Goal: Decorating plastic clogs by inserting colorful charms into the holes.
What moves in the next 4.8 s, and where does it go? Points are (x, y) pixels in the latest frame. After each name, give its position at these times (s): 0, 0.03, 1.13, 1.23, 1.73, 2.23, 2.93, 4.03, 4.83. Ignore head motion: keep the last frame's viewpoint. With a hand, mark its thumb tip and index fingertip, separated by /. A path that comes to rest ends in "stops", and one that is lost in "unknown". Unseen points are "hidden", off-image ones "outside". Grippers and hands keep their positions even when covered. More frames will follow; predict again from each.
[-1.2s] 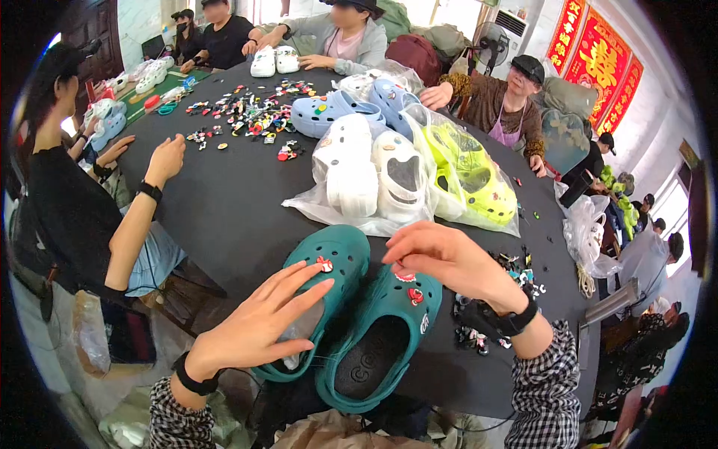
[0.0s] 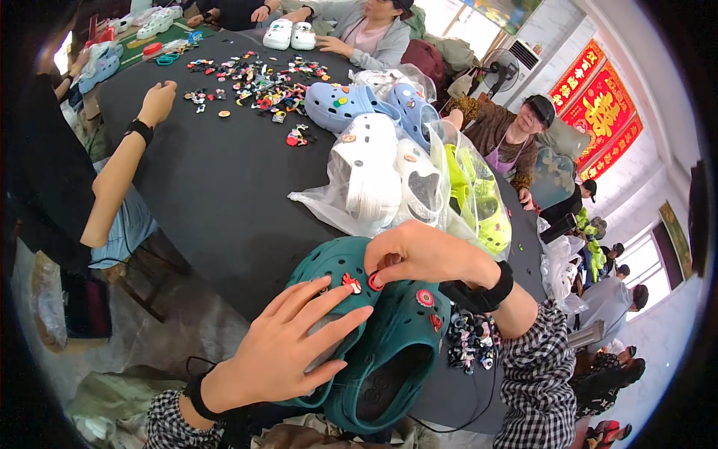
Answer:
teal clog with stuffing inside: (325, 312) (326, 311) (327, 320) (327, 321) (323, 313) (267, 269) (215, 166) hidden hidden
teal clog with number 5 charm: (390, 352) (390, 352) (390, 352) (390, 352) (397, 345) (337, 325) (226, 99) stops
round red charm: (375, 282) (376, 281) (378, 276) (378, 276) (365, 270) (307, 236) hidden hidden hidden
left hand: (341, 365)/(367, 314) (341, 366)/(368, 314) (330, 385)/(323, 354) (352, 391)/(330, 348) (340, 372)/(325, 331) (260, 327)/(256, 286) (218, 227)/(220, 185) (198, 147)/(217, 138) (449, 345)/(471, 318)
right hand: (379, 285)/(376, 273) (379, 285)/(376, 273) (454, 316)/(461, 283) (462, 338)/(462, 317) (411, 371)/(439, 309) (437, 347)/(437, 319) (421, 358)/(416, 335) (416, 356)/(412, 331) (430, 360)/(426, 337)

